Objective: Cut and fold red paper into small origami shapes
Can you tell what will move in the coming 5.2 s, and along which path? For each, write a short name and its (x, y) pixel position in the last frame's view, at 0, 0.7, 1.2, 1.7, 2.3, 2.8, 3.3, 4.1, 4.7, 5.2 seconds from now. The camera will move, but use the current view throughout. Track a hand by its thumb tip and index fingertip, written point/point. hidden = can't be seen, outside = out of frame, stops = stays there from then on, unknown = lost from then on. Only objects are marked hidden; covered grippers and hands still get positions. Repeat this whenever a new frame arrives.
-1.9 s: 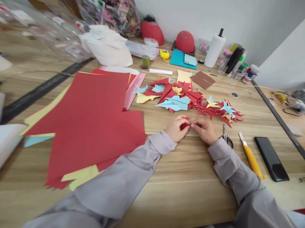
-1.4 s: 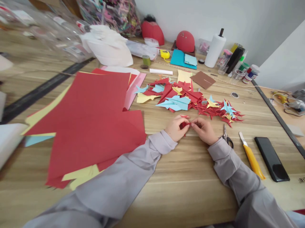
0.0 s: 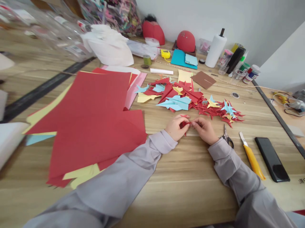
small red origami figure: (186, 124) (186, 124) (186, 123) (186, 123) (187, 123) (188, 122) (190, 122) (191, 122) (190, 119) (193, 123)
left hand: (188, 124)/(189, 124) (189, 125)/(190, 125) (188, 124)/(189, 124) (189, 125)/(190, 124) (189, 124)/(189, 124) (190, 124)/(192, 122) (188, 121)/(193, 120) (189, 125)/(193, 121) (191, 124)/(192, 117) (193, 129)/(196, 122)
right hand: (192, 123)/(192, 125) (192, 124)/(192, 126) (193, 120)/(193, 123) (193, 121)/(193, 123) (192, 122)/(191, 123) (193, 121)/(193, 123) (194, 120)/(195, 122) (196, 117)/(196, 121) (190, 123)/(193, 123) (200, 116)/(202, 113)

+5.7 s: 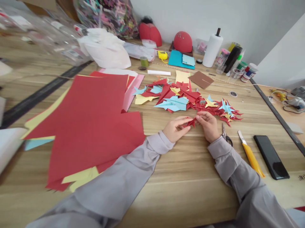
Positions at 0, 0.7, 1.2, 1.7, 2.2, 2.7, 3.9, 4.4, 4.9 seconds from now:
left hand: (190, 127)/(194, 119) (187, 123)/(190, 120) (187, 122)/(190, 122) (187, 123)/(190, 120) (188, 124)/(191, 119) (190, 129)/(197, 124) (185, 123)/(190, 119) stops
right hand: (196, 117)/(198, 114) (195, 117)/(198, 115) (195, 117)/(198, 115) (195, 117)/(197, 115) (195, 118)/(197, 115) (195, 117)/(197, 115) (188, 128)/(187, 125) (190, 124)/(189, 124) (189, 125)/(189, 125)

